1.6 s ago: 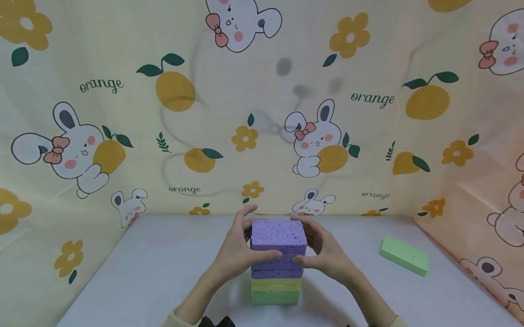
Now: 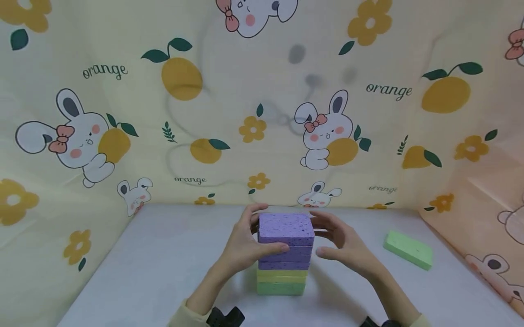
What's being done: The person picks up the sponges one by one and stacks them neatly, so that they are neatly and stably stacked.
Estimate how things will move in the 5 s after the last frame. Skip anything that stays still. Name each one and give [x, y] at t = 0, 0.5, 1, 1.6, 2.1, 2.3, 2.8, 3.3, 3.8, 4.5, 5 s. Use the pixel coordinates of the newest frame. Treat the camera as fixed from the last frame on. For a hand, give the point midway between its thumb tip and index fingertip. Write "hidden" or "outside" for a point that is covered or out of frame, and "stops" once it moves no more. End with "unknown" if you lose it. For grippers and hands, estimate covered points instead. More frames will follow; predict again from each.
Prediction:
light green sponge: [409, 249] [409, 249] [409, 249] [409, 249] [409, 250] [409, 250] [407, 251] [399, 250] [390, 251] [377, 253] [374, 254]
right hand: [317, 228] [380, 233] [407, 238] [413, 244] [415, 247] [415, 247] [413, 247] [404, 245] [396, 243] [382, 247] [377, 246]

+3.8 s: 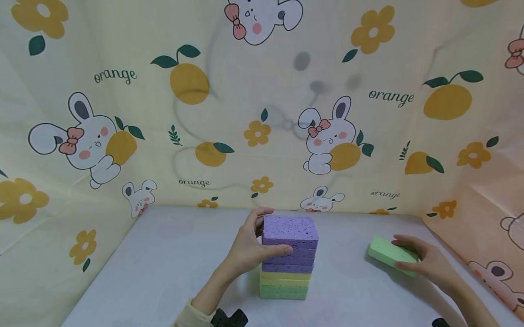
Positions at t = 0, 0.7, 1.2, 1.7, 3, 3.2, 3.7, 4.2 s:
light green sponge: [393, 255] [380, 257] [377, 257] [373, 252] [317, 217] [309, 216] [295, 221] [291, 223]
right hand: [398, 248] [384, 251] [380, 251] [378, 247] [324, 218] [317, 217] [302, 218] [297, 219]

